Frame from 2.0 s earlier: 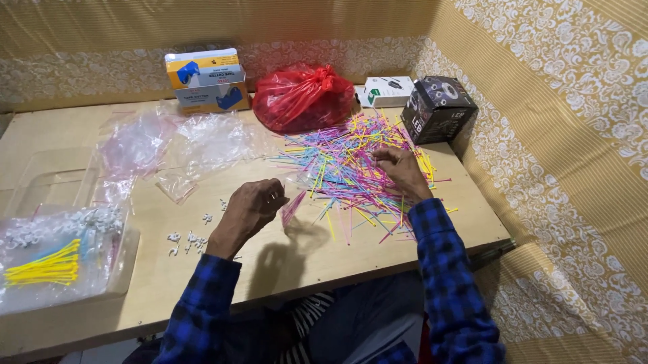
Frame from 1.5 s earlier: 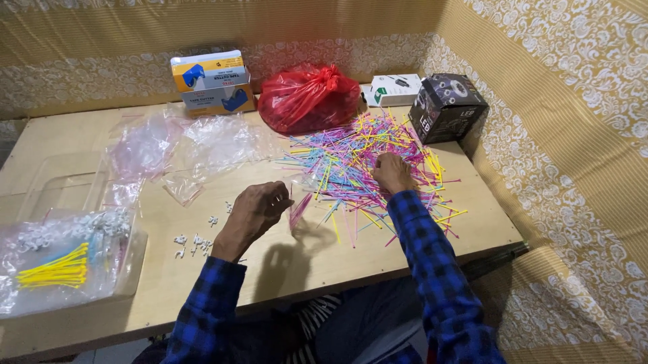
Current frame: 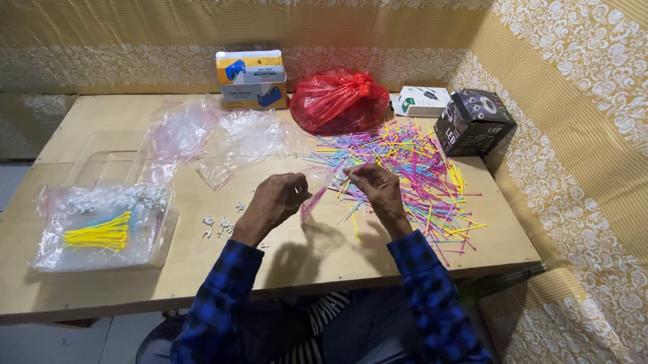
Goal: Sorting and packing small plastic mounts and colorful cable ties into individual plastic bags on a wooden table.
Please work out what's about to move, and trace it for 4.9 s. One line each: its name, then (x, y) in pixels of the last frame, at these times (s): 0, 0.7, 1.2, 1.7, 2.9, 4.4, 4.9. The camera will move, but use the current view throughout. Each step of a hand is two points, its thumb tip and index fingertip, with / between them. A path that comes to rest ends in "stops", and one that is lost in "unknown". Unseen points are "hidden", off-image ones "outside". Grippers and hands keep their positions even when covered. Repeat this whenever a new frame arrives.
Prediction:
right hand: (348, 178)/(349, 172) (354, 170)/(349, 165) (380, 189)/(375, 190) (372, 190)/(371, 185) (376, 189)/(373, 186) stops

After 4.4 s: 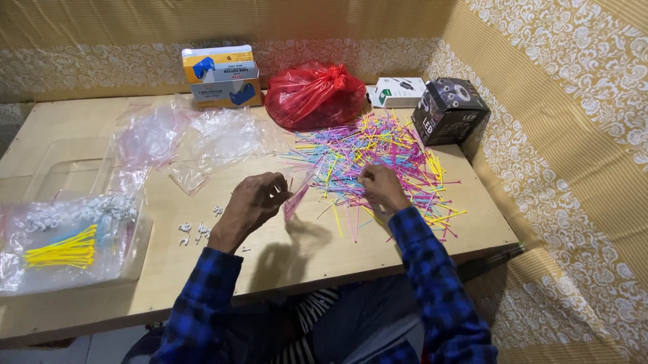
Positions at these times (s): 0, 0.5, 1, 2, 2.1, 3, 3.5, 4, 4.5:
clear bag of pink cable ties: (298, 196) (297, 196) (298, 197) (297, 196) (296, 196) (286, 201) (276, 176) (271, 174) (272, 179)
left hand: (289, 197)/(284, 195) (289, 198)/(283, 196) (290, 197)/(283, 197) (288, 198)/(283, 195) (288, 199)/(284, 196) (269, 192)/(263, 191) (265, 177)/(258, 163) (255, 171)/(255, 166) (261, 170)/(261, 169)
right hand: (361, 183)/(359, 181) (359, 183)/(356, 180) (368, 189)/(365, 184) (354, 165)/(354, 161) (347, 157)/(348, 152) (290, 198)/(294, 194) (288, 172)/(291, 167) (277, 185)/(285, 159) (276, 187)/(288, 171)

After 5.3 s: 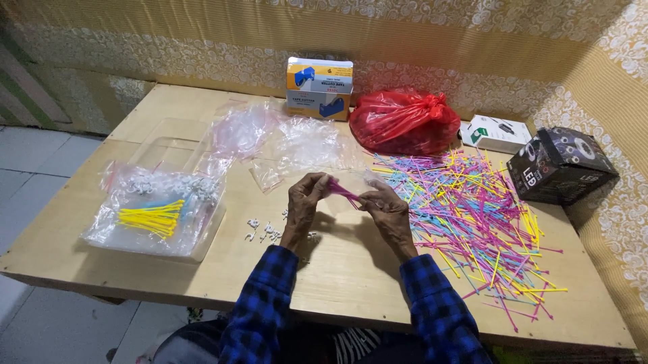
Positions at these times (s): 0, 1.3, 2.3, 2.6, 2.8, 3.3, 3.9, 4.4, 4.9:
clear bag of pink cable ties: (345, 191) (342, 202) (341, 206) (343, 205) (340, 206) (345, 203) (355, 203) (349, 194) (362, 200)
left hand: (327, 175)/(332, 174) (330, 177)/(339, 182) (319, 175)/(326, 179) (318, 173)/(325, 178) (317, 174)/(325, 178) (317, 174)/(326, 177) (345, 188)/(340, 189) (334, 180)/(330, 181) (337, 183)/(334, 178)
right hand: (358, 201)/(367, 182) (342, 215)/(339, 192) (345, 218)/(345, 204) (347, 212)/(348, 187) (347, 213)/(346, 200) (360, 199)/(361, 193) (387, 182)/(379, 179) (376, 188)/(370, 186) (376, 189)/(371, 186)

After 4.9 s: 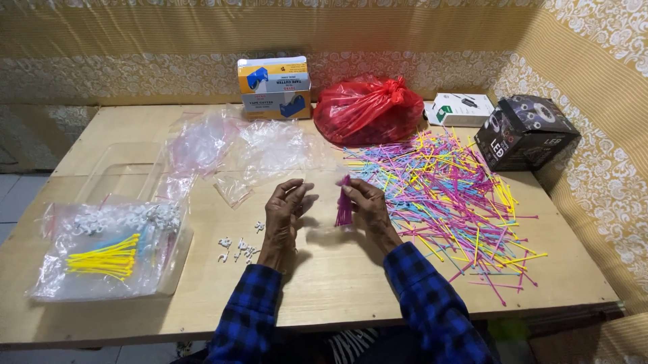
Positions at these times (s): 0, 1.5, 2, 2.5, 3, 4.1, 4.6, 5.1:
clear bag of pink cable ties: (332, 200) (334, 208) (326, 200) (321, 199) (319, 197) (312, 201) (312, 201) (269, 217)
left hand: (303, 187)/(300, 182) (330, 214)/(324, 202) (321, 205)/(312, 194) (300, 184)/(301, 188) (297, 187)/(295, 188) (283, 185)/(283, 188) (283, 190)/(282, 190) (226, 233)/(224, 232)
right hand: (345, 187)/(339, 184) (353, 177)/(343, 189) (341, 187)/(337, 178) (332, 197)/(332, 187) (327, 206)/(330, 183) (325, 203)/(323, 196) (326, 199)/(327, 198) (294, 208)/(297, 200)

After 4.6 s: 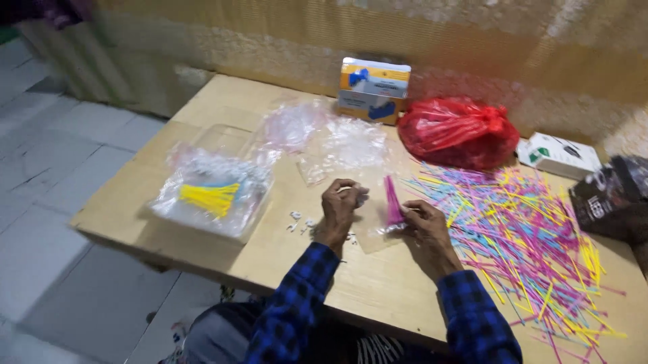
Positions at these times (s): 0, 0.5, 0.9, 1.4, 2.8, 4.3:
clear bag of pink cable ties: (385, 204) (349, 205) (217, 190) (208, 195) (211, 190) (211, 190)
small empty clear zip bag: (313, 171) (313, 171) hidden hidden (313, 176) (324, 184)
left hand: (362, 185)/(360, 185) (311, 207)/(310, 206) (178, 213)/(174, 215) (171, 216)/(159, 213) (302, 222)/(302, 209) (316, 179)/(310, 176)
right hand: (400, 206)/(400, 205) (372, 205)/(375, 198) (241, 182)/(247, 169) (238, 184)/(237, 166) (314, 191)/(315, 178) (344, 191)/(342, 184)

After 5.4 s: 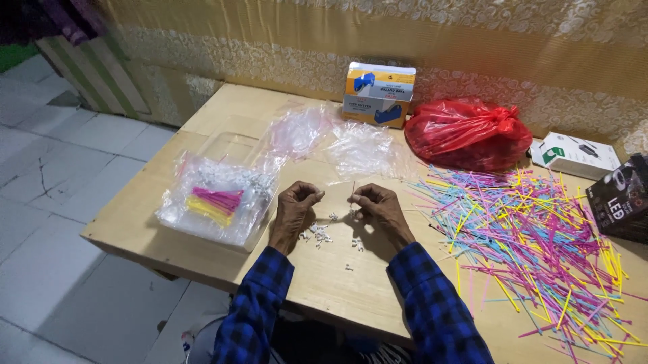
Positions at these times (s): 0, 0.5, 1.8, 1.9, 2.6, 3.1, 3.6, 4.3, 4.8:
small empty clear zip bag: (339, 194) (341, 195) (339, 199) (336, 201) (326, 211) (321, 213) (291, 231) (307, 224) (313, 226)
small white cable clips: (319, 234) (319, 234) (319, 234) (319, 234) (319, 234) (319, 234) (319, 234) (324, 234) (339, 242)
left hand: (325, 193)/(319, 189) (348, 201)/(338, 190) (336, 206)/(337, 203) (331, 208)/(332, 206) (316, 217)/(314, 214) (314, 215)/(312, 211) (287, 232)/(286, 228) (306, 229)/(303, 224) (313, 231)/(310, 210)
right hand: (352, 196)/(354, 195) (347, 195)/(351, 195) (354, 201)/(342, 196) (347, 210)/(337, 198) (322, 229)/(325, 217) (326, 231)/(330, 217) (330, 257)/(351, 213) (338, 231)/(333, 234) (352, 234)/(345, 238)

